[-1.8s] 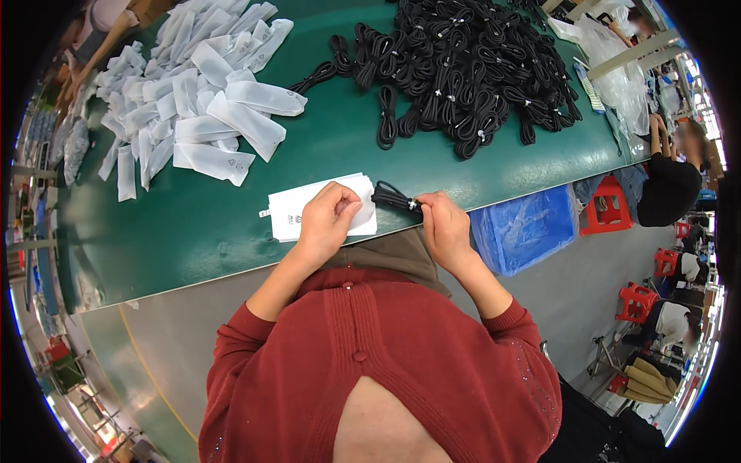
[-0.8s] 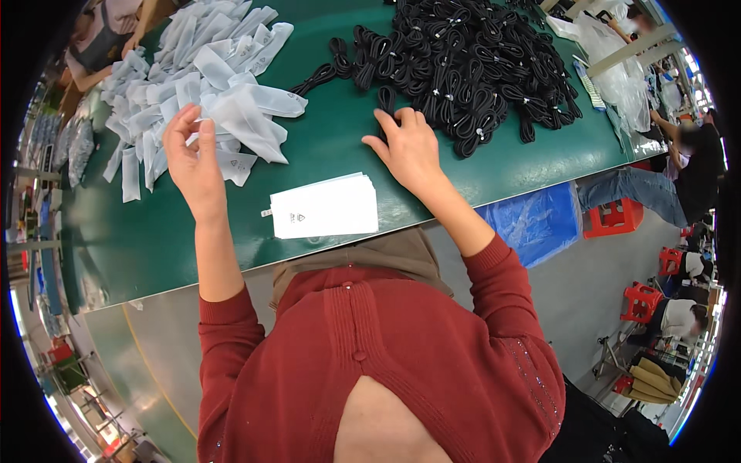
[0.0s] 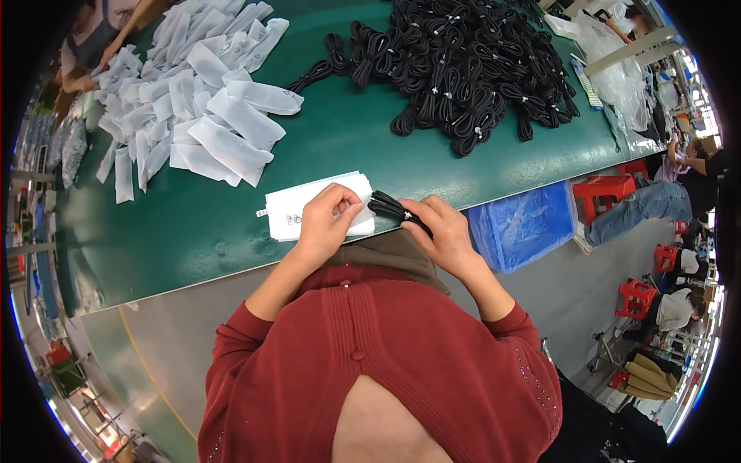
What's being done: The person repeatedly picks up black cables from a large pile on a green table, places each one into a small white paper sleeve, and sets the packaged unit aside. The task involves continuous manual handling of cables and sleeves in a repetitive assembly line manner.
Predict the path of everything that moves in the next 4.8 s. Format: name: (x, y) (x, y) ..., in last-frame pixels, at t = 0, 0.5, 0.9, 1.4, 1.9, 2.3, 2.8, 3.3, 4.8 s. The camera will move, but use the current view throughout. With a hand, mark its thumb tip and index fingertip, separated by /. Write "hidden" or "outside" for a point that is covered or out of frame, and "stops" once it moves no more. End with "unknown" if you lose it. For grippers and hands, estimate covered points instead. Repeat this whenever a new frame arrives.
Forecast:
white translucent sleeve: (313, 207) (321, 206) (275, 148) (244, 111) stops
coiled black cable: (309, 76) (309, 76) (309, 76) (323, 77) (406, 198) (400, 218) (400, 216) (390, 220) hidden
white translucent sleeve: hidden hidden (319, 209) (308, 207) (312, 207) (313, 207) (314, 206) (333, 203) (286, 104)
coiled black cable: (406, 118) (406, 118) (406, 118) (406, 118) (406, 118) (406, 118) (406, 118) (406, 118) (388, 220)
left hand: (357, 207)/(353, 206) (362, 215)/(357, 211) (247, 128)/(251, 123) (363, 219)/(362, 206) (361, 208)/(356, 206) (354, 211)/(356, 206) (356, 210)/(354, 208) (365, 218)/(363, 213) (353, 207)/(350, 204)
right hand: (406, 225)/(406, 202) (387, 214)/(381, 206) (341, 117)/(334, 93) (329, 86)/(334, 86) (406, 210)/(405, 177) (403, 231)/(394, 201) (401, 227)/(400, 204) (392, 211)/(385, 205) (414, 238)/(403, 219)

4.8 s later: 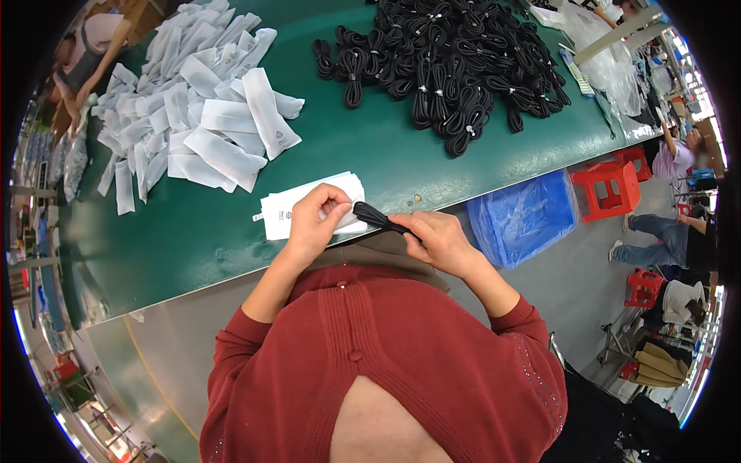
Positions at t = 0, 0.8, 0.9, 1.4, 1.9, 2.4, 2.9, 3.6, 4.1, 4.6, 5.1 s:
coiled black cable: (382, 219) (330, 181) hidden hidden hidden hidden hidden hidden hidden hidden hidden
white translucent sleeve: (304, 208) (318, 195) (277, 159) (217, 131) (217, 131) (217, 131) hidden hidden hidden hidden hidden
coiled black cable: (423, 98) (423, 98) (423, 98) (407, 114) (384, 212) (376, 216) hidden hidden hidden hidden hidden
white translucent sleeve: hidden hidden (314, 209) (309, 207) (307, 208) (320, 206) (241, 130) (246, 135) stops
coiled black cable: hidden hidden hidden hidden (468, 134) (468, 134) (468, 130) (397, 190) (383, 219) (378, 210) (368, 202)
white translucent sleeve: hidden hidden hidden hidden hidden hidden (314, 208) (307, 208) (307, 207) (326, 207) (332, 209)
left hand: (347, 207)/(344, 205) (308, 177)/(305, 175) (230, 138)/(234, 134) (359, 218)/(357, 208) (348, 204)/(344, 203) (353, 213)/(348, 209) (218, 125)/(212, 109) (349, 206)/(345, 205) (352, 212)/(350, 210) (353, 213)/(348, 209) (347, 199)/(342, 197)
right hand: (409, 235)/(396, 217) (355, 190)/(352, 161) (381, 132)/(392, 106) (417, 128)/(416, 113) (408, 224)/(390, 205) (380, 212)/(375, 199) (449, 136)/(476, 115) (401, 201)/(399, 177) (388, 224)/(381, 205) (377, 206)/(376, 200) (358, 206)/(370, 182)

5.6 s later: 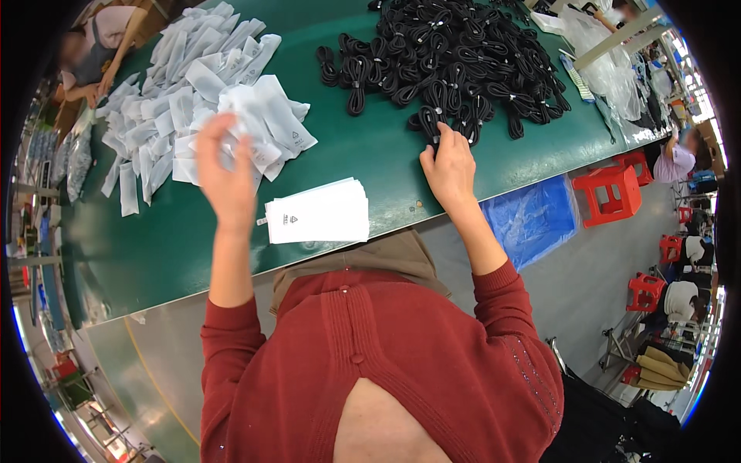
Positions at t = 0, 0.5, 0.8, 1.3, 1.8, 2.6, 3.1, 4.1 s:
white translucent sleeve: (251, 119) (271, 125) (271, 125) (271, 125) hidden hidden hidden hidden
coiled black cable: (431, 127) (396, 199) (388, 222) (364, 213) hidden hidden hidden hidden
white translucent sleeve: (317, 212) (310, 213) (309, 213) (334, 213) (287, 148) (241, 129) (241, 129) hidden
coiled black cable: hidden (436, 111) (436, 111) (436, 111) (436, 109) (394, 216) (383, 222) hidden
white translucent sleeve: hidden hidden hidden hidden (316, 214) (310, 214) (332, 212) (263, 117)
coiled black cable: hidden hidden hidden hidden hidden (426, 114) (426, 114) (415, 129)
left hand: (243, 135)/(235, 120) (352, 218)/(347, 214) (352, 215)/(349, 211) (346, 204)/(341, 200) (243, 125)/(251, 120) (353, 216)/(349, 213) (365, 225)/(363, 223) (245, 93)/(249, 93)
right hand: (429, 145)/(438, 124) (400, 213)/(398, 198) (397, 232)/(394, 215) (369, 226)/(360, 209) (424, 121)/(449, 103) (401, 228)/(393, 201) (383, 211)/(382, 215) (412, 157)/(418, 145)

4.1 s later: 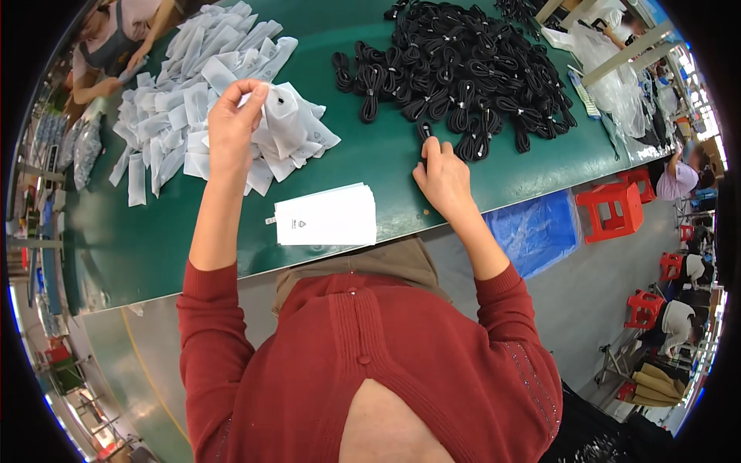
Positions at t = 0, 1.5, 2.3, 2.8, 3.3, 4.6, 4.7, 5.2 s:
coiled black cable: (426, 139) (432, 156) (437, 158) (440, 160) (433, 151) (394, 225) (392, 228) (379, 206)
white translucent sleeve: (325, 216) (325, 216) (325, 216) (325, 216) (325, 216) (318, 217) (332, 216) (343, 208)
pile of filled white sleeves: (208, 102) (176, 93) (172, 97) (176, 85) stops
left hand: (264, 92)/(268, 92) (206, 122)/(202, 103) (188, 142)/(156, 132) (175, 116)/(150, 108) (231, 179)/(211, 164) (357, 216)/(356, 213) (360, 221)/(360, 219) (351, 200)/(347, 198)
right hand: (421, 166)/(429, 155) (442, 172)/(443, 156) (449, 175)/(450, 159) (442, 172)/(453, 161) (436, 157)/(440, 143) (404, 230)/(397, 214) (401, 221)/(392, 214) (371, 216)/(378, 193)

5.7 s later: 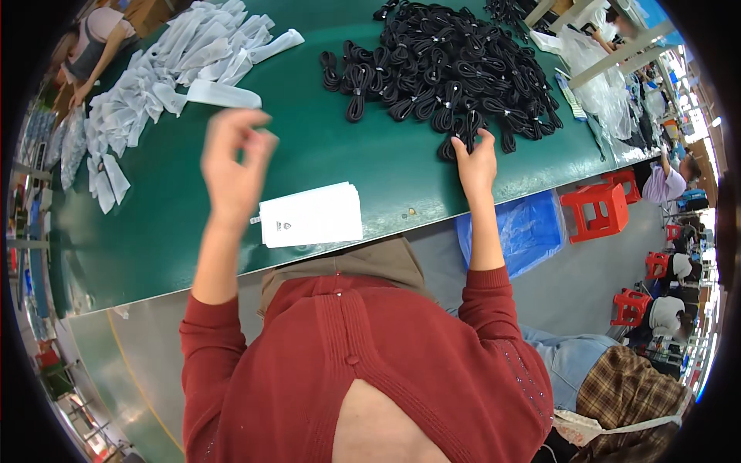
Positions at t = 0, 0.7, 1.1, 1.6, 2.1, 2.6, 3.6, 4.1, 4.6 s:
coiled black cable: (468, 134) (377, 210) (384, 221) (354, 194) hidden hidden hidden hidden hidden
white translucent sleeve: (309, 216) (302, 217) (321, 207) (323, 195) (225, 106) (198, 108) stops
coiled black cable: hidden (483, 151) (483, 151) (483, 151) (475, 151) (424, 177) (368, 216) hidden hidden
white translucent sleeve: hidden hidden hidden hidden (308, 217) (302, 217) (333, 221) (326, 154) (316, 165)
left hand: (266, 135)/(263, 117) (342, 211)/(339, 211) (351, 219)/(349, 217) (332, 190)/(327, 191) (190, 88)/(188, 80) (348, 224)/(344, 219) (346, 214)/(339, 210) (318, 158)/(315, 154) (319, 133)/(316, 131)
right hand: (455, 138)/(480, 131) (395, 227)/(384, 202) (380, 226)/(379, 206) (360, 211)/(358, 197) (476, 158)/(488, 141) (430, 193)/(433, 177) (363, 233)/(359, 207) (360, 172)/(359, 153) (403, 150)/(403, 138)

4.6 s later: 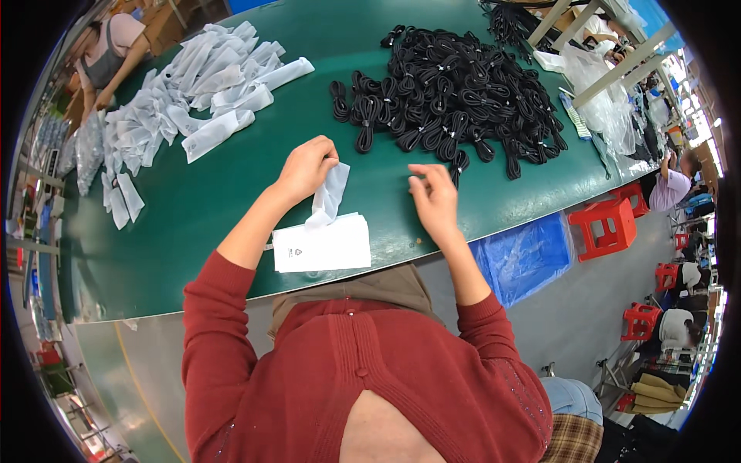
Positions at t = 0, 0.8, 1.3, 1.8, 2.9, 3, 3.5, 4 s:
white translucent sleeve: (329, 193) (312, 197) (234, 106) (230, 115) stops
coiled black cable: (459, 166) (459, 166) (461, 169) (436, 204) (379, 234) (367, 211) hidden hidden
white translucent sleeve: (321, 244) (321, 244) (321, 244) (316, 243) (337, 229) (344, 221) (266, 143) (266, 143)
coiled black cable: hidden hidden hidden (445, 149) (445, 149) (445, 149) (449, 156) (402, 231)
left hand: (332, 162)/(328, 160) (324, 164)/(319, 164) (220, 67)/(218, 57) (364, 252)/(360, 244) (343, 219)/(337, 216) (339, 206)/(334, 207) (314, 197)/(315, 181) (357, 246)/(353, 243)
right hand: (413, 180)/(413, 168) (448, 175)/(448, 168) (457, 182)/(468, 165) (439, 209)/(444, 195) (374, 237)/(369, 214) (375, 225)/(376, 198) (435, 156)/(452, 148) (405, 237)/(401, 221)

